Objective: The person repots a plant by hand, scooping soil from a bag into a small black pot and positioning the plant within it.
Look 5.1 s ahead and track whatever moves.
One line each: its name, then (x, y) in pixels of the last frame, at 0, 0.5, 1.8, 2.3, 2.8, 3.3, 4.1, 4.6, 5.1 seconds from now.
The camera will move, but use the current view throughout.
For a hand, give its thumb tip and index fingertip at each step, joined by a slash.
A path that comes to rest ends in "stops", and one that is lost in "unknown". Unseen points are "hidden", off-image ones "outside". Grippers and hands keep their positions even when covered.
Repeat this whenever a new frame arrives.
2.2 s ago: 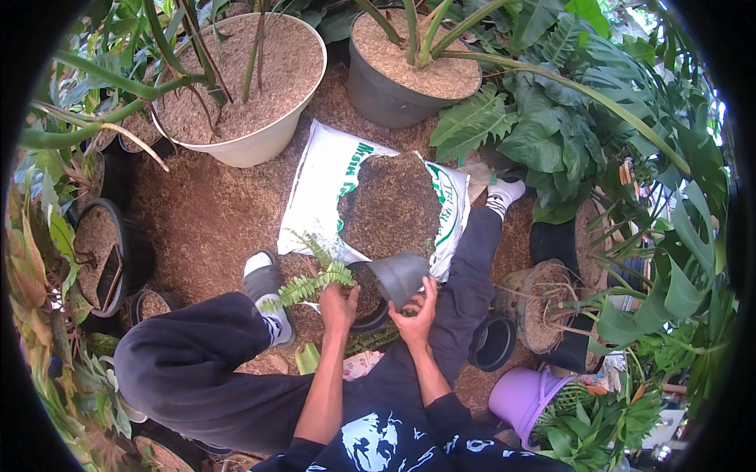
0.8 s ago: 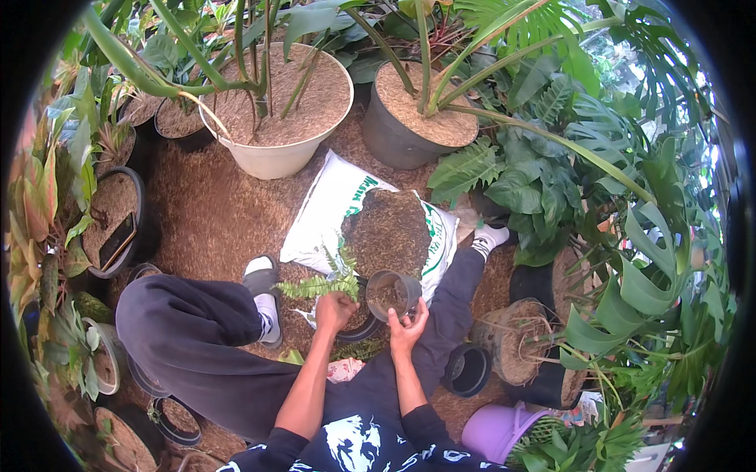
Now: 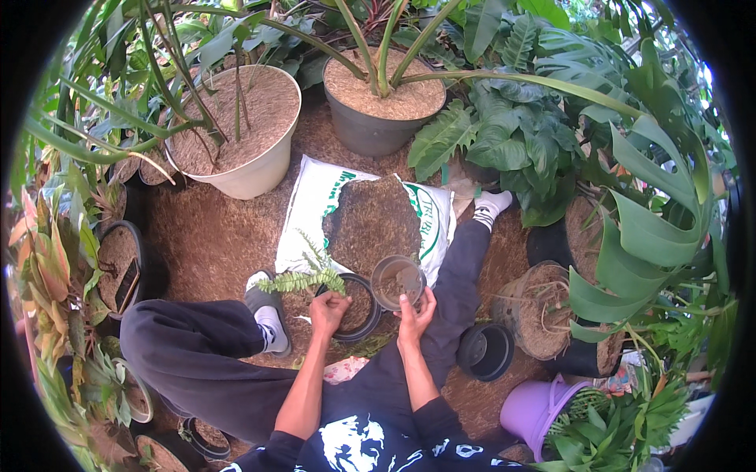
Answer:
small grey plastic pot: (398, 282) (401, 280) (373, 231) (374, 234) (385, 282) (385, 284) (361, 288) stops
small green fern plant: (310, 276) (304, 289) (302, 295) (312, 279) (311, 291) (301, 295) (296, 294) (295, 287) (297, 295)
left hand: (349, 300)/(343, 302) (346, 305)/(341, 304) (348, 300)/(345, 296) (352, 297)/(348, 290) (350, 307)/(350, 297) (343, 311)/(343, 297) stops
right hand: (403, 297)/(426, 288) (410, 295)/(426, 291) (363, 254)/(383, 223) (377, 245)/(391, 240) (389, 297)/(413, 267) (385, 304)/(410, 275) (367, 314)/(390, 278) (366, 316)/(387, 280) (364, 318)/(383, 282)

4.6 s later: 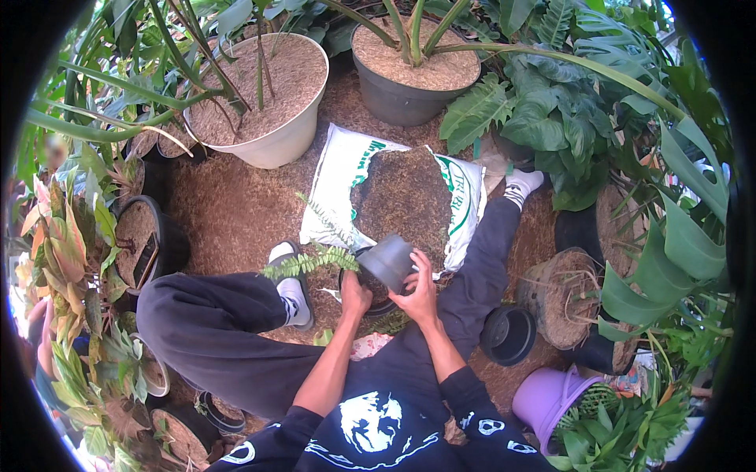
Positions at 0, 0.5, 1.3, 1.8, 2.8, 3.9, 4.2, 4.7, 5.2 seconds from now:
small grey plastic pot: (386, 262) (384, 266) (385, 262) (387, 262) (395, 256) (435, 248) (433, 248) (427, 234) (399, 203)
small green fern plant: (319, 258) (320, 267) (321, 265) (321, 267) (324, 265) (332, 265) (335, 266) (341, 264) (340, 262)
left hand: (363, 287)/(358, 274) (364, 287)/(357, 272) (369, 285)/(358, 274) (372, 284)/(358, 273) (374, 276)/(361, 268) (370, 269)/(361, 263) (371, 268)/(363, 266) (377, 267)/(372, 259) (375, 266)/(371, 260)
right hand: (391, 291)/(415, 255) (389, 293)/(411, 257) (391, 290)/(415, 252) (391, 291)/(418, 251) (397, 285)/(429, 249) (425, 264)/(461, 253) (425, 263)/(458, 253) (417, 245)/(453, 237) (394, 213)/(422, 209)

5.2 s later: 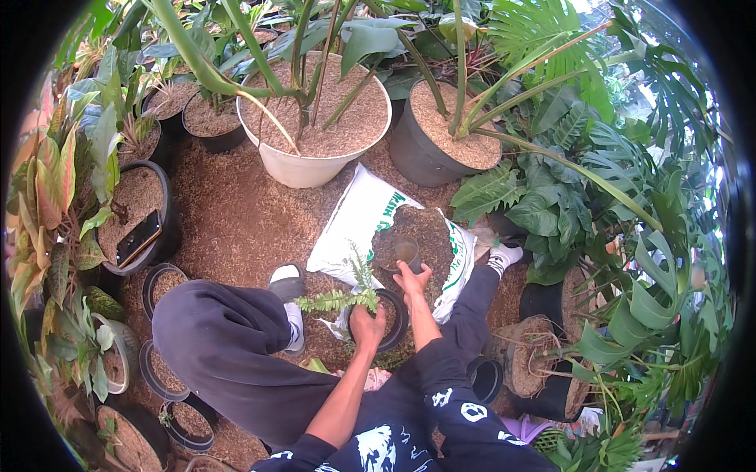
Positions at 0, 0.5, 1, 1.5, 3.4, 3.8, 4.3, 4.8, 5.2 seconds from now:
small grey plastic pot: (404, 254) (414, 257) (417, 309) (412, 312) stops
small green fern plant: (346, 296) (345, 300) (337, 300) (331, 296) (329, 290) (328, 295) (337, 295) (336, 294) (330, 294)
left hand: (380, 306)/(376, 300) (380, 307)/(375, 300) (375, 307)/(370, 300) (369, 306)/(363, 300) (366, 311)/(365, 307) (368, 312)/(367, 307) (372, 311)/(370, 308) (373, 312)/(369, 310) (368, 313)/(363, 311)
right hand: (399, 262)/(421, 263) (419, 268)/(430, 271) (421, 324)/(443, 312) (411, 327)/(437, 310) (406, 327)/(433, 308) (404, 331)/(431, 310) stops

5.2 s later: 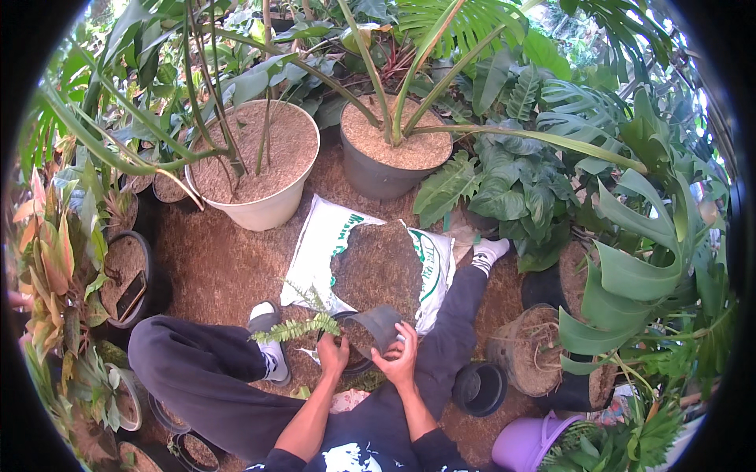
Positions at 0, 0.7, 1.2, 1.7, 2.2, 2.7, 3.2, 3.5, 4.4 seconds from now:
small grey plastic pot: (374, 330) (377, 325) (376, 326) (372, 329) (376, 326) (383, 323) (392, 323) (389, 323) (402, 315)
small green fern plant: (305, 323) (299, 318) (293, 313) (294, 316) (296, 318) (294, 316) (295, 316) (296, 318) (311, 324)
left hand: (345, 336)/(340, 334) (340, 332)/(335, 323) (336, 325)/(329, 318) (336, 322)/(331, 317) (336, 322)/(332, 317) (334, 322)/(331, 317) (334, 322)/(331, 319) (337, 323)/(332, 320) (352, 336)/(344, 325)
right hand: (373, 351)/(397, 325) (380, 342)/(406, 320) (374, 349)/(400, 324) (369, 353)/(392, 326) (369, 350)/(391, 325) (375, 347)/(397, 326) (380, 344)/(403, 327) (379, 343)/(401, 325) (407, 330)/(429, 320)

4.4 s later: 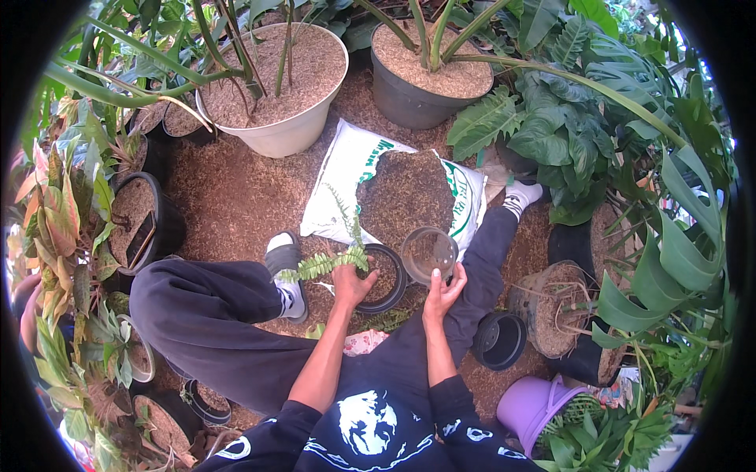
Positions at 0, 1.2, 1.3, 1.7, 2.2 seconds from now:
small grey plastic pot: (429, 254) (406, 208) stops
right hand: (434, 270)/(457, 262) (365, 303)/(376, 269) (361, 303)/(376, 266) (353, 302)/(373, 266) (363, 298)/(376, 262)

